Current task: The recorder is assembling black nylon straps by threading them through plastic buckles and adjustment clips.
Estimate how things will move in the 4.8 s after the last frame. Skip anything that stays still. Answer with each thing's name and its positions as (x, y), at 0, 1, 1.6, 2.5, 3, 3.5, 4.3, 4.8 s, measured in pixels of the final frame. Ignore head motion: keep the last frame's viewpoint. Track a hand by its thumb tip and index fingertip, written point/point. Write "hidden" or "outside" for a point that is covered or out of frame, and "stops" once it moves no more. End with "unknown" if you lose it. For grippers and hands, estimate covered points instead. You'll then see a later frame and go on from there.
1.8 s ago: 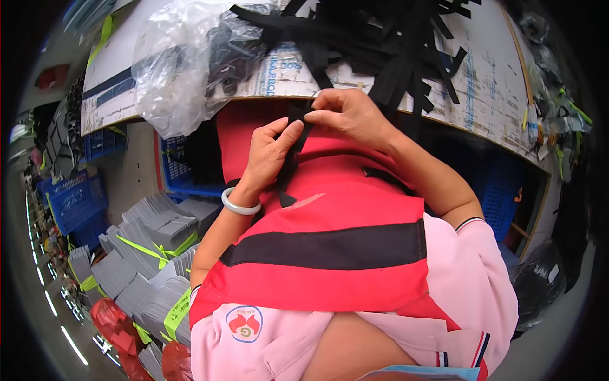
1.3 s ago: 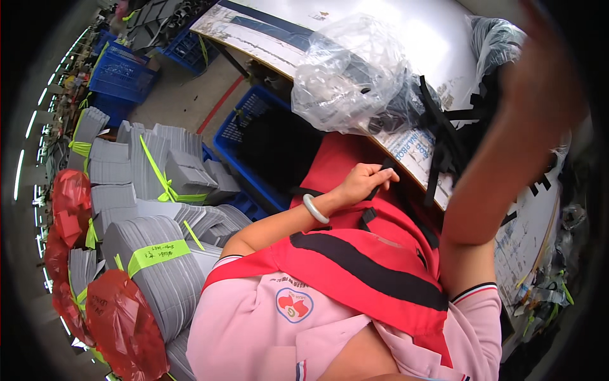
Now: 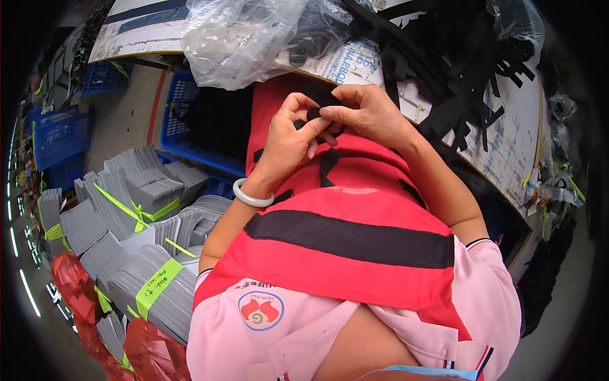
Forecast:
black nylon strap: (319, 101) (328, 142) (320, 149) (320, 108) (318, 116) (298, 120) hidden hidden
black plastic buckle: (313, 114) (312, 98) (316, 98) (309, 102) (314, 105) (297, 143) hidden hidden
black plastic buckle: hidden hidden hidden hidden hidden hidden (312, 126) (295, 122)
left hand: (324, 118)/(319, 98) (309, 107)/(311, 102) (312, 110)/(311, 102) (306, 105)/(312, 107) (311, 115)/(310, 105) (283, 146)/(287, 135) (283, 115)/(303, 112) (296, 127)/(299, 118)
right hand: (325, 113)/(326, 114) (329, 105)/(326, 113) (333, 98)/(324, 104) (330, 108)/(326, 101) (325, 104)/(323, 97) (315, 109)/(314, 116) (319, 119)/(318, 127) (340, 115)/(337, 101)

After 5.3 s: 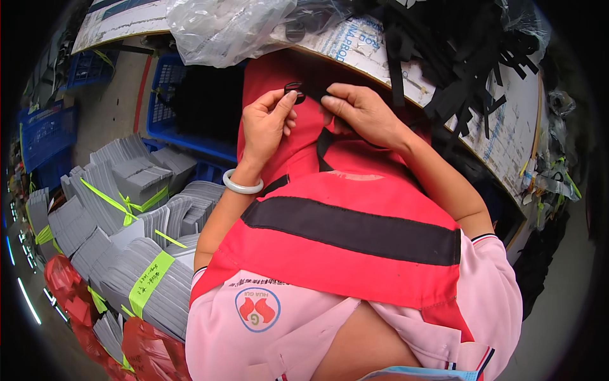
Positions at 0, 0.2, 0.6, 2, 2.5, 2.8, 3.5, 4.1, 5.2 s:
black plastic buckle: (294, 91) (306, 83) (316, 77) (321, 85) hidden hidden hidden hidden hidden
black nylon strap: (317, 95) (333, 120) (349, 123) (321, 106) (213, 119) hidden hidden hidden hidden
black plastic buckle: hidden hidden hidden hidden (164, 154) (251, 104) (302, 74) stops
black nylon strap: hidden hidden hidden hidden hidden hidden (348, 110) (337, 109) (317, 96)
left hand: (292, 98)/(295, 92) (306, 92)/(308, 84) (311, 90)/(310, 78) (310, 89)/(313, 82) (151, 140)/(153, 133) (244, 105)/(244, 88) (296, 90)/(302, 73) (300, 92)/(298, 76) (296, 86)/(298, 76)
right hand: (326, 98)/(325, 110) (323, 101)/(323, 118) (328, 81)/(325, 90) (329, 79)/(325, 84) (388, 8)/outside (415, 9)/(416, 4) (317, 74)/(309, 77) (315, 83)/(317, 94) (316, 89)/(316, 76)

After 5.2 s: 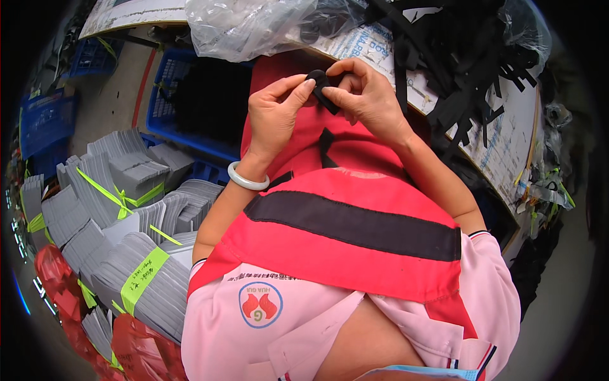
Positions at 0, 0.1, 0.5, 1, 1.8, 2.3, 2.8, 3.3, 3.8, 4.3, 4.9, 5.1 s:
black plastic buckle: (316, 78) (318, 80) (267, 139) hidden hidden hidden hidden hidden hidden hidden hidden hidden
black nylon strap: (327, 97) (325, 93) (282, 112) hidden hidden hidden hidden hidden hidden hidden hidden hidden
handful of black plastic buckles: hidden hidden hidden hidden outside outside (317, 124) (323, 125) (323, 109) (319, 105) (309, 88) (306, 83)
black plastic buckle: hidden hidden hidden hidden hidden hidden (321, 104) (338, 88) (339, 77) (338, 76) (329, 72) (331, 68)
black nylon strap: hidden hidden hidden hidden hidden hidden hidden hidden hidden hidden (397, 18) (376, 114)
left hand: (308, 85)/(310, 76) (311, 88)/(312, 77) (254, 136)/(258, 121) outside outside (280, 4)/(277, 8) (310, 83)/(339, 98) (334, 98)/(340, 95) (339, 83)/(342, 84) (341, 84)/(341, 85) (337, 82)/(336, 79) (333, 83)/(334, 76)
right hand: (328, 90)/(328, 77) (327, 84)/(327, 73) (336, 72)/(331, 80) (330, 87)/(324, 85) (340, 102)/(333, 102) (338, 58)/(328, 53) (333, 99)/(325, 94) (346, 89)/(343, 78) (390, 30)/(398, 13) (404, 19)/(409, 5) (407, 21)/(407, 9) (353, 75)/(350, 74)

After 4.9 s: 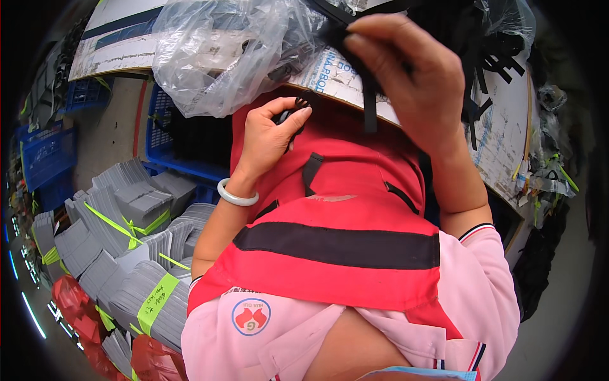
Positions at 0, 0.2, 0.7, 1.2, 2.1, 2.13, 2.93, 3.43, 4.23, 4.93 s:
handful of black plastic buckles: (284, 122) (279, 118) (287, 121) (274, 120) (267, 133) (266, 134) (258, 141) (237, 162) (266, 137) (265, 134)
black plastic buckle: (301, 103) (301, 100) (305, 100) (305, 99) (299, 116) (298, 116) (292, 128) hidden hidden hidden
black nylon strap: (347, 48) (345, 145) (351, 140) (349, 134) (302, 121) (302, 120) (294, 142) hidden hidden hidden
black plastic buckle: hidden hidden hidden hidden hidden hidden hidden hidden (276, 105) (279, 85)
left hand: (309, 112)/(309, 108) (304, 115)/(305, 107) (300, 113)/(300, 101) (297, 112)/(296, 101) (290, 120)/(292, 108) (290, 120)/(290, 108) (284, 131)/(286, 124) (233, 140)/(237, 132) (273, 117)/(282, 111) (273, 102)/(276, 95)
right hand: (359, 49)/(358, 34) (317, 110)/(317, 107) (318, 97)/(314, 103) (314, 93)/(306, 94) (313, 112)/(309, 115) (312, 114)/(309, 112) (301, 117)/(302, 127) (266, 150)/(268, 151) (312, 52)/(317, 52) (284, 101)/(284, 111)

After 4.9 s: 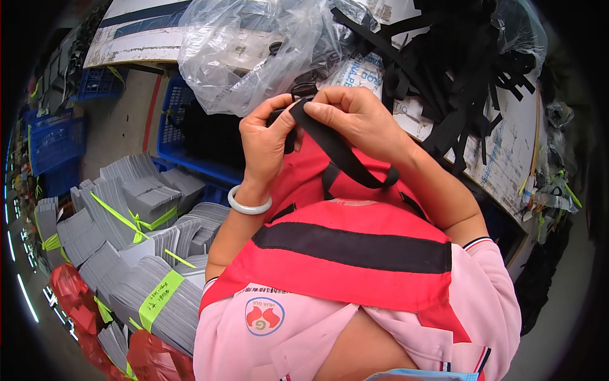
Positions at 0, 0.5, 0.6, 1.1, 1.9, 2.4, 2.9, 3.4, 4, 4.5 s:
handful of black plastic buckles: (287, 138) (282, 128) (284, 130) (295, 146) (279, 149) (200, 164) (239, 160) (286, 156) stops
black plastic buckle: (304, 91) (307, 101) (308, 104) (307, 111) (310, 137) hidden hidden hidden hidden hidden
black nylon strap: (343, 154) (344, 131) (348, 133) (313, 119) (313, 152) hidden hidden hidden hidden hidden
black nylon strap: hidden hidden hidden hidden hidden hidden (287, 138) (341, 140) (322, 134) (322, 133)
left hand: (297, 107)/(300, 101) (303, 116)/(298, 106) (304, 118)/(300, 107) (301, 114)/(308, 113) (299, 147)/(302, 140) (191, 150)/(195, 133) (306, 145)/(292, 107) (286, 128)/(299, 122) (279, 126)/(295, 132) (280, 131)/(296, 137)
right hand: (311, 108)/(308, 117) (321, 93)/(318, 109) (321, 92)/(320, 109) (321, 121)/(317, 114) (316, 121)/(317, 130) (354, 17)/(360, 15) (298, 138)/(302, 128) (308, 121)/(305, 121) (317, 124)/(313, 131) (306, 123)/(303, 128)

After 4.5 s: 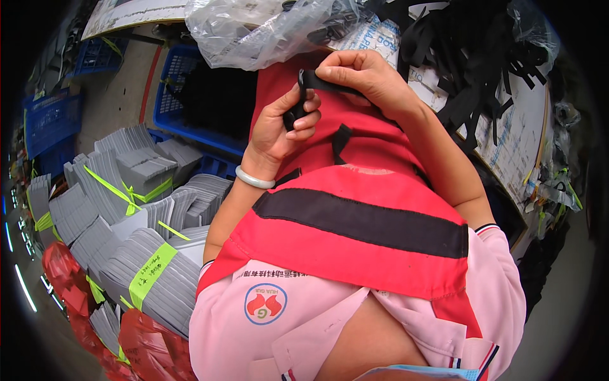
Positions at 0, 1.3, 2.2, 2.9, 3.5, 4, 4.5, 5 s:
handful of black plastic buckles: (294, 115) (298, 119) (282, 93) (284, 104) (250, 120) (294, 107) (307, 98) (293, 92)
black nylon strap: (338, 88) (335, 98) (329, 94) (322, 104) hidden hidden hidden hidden
black plastic buckle: (303, 79) (308, 86) (314, 77) (316, 90) hidden hidden hidden hidden
black plastic buckle: hidden hidden hidden hidden hidden (316, 104) (318, 69) (320, 67)
black nylon strap: hidden hidden hidden hidden hidden hidden (384, 3) (350, 105)
left hand: (291, 86)/(308, 92) (295, 91)/(309, 103) (307, 76)/(307, 78) (314, 99)/(313, 89) (231, 99)/(248, 85) (317, 107)/(320, 90) (309, 69)/(323, 76) (320, 80)/(322, 73)
right hand: (322, 74)/(318, 81) (317, 77)/(314, 88) (330, 85)/(335, 86) (323, 72)/(322, 81) (285, 112)/(286, 111) (331, 98)/(330, 109) (396, 20)/(389, 4) (340, 82)/(339, 87)

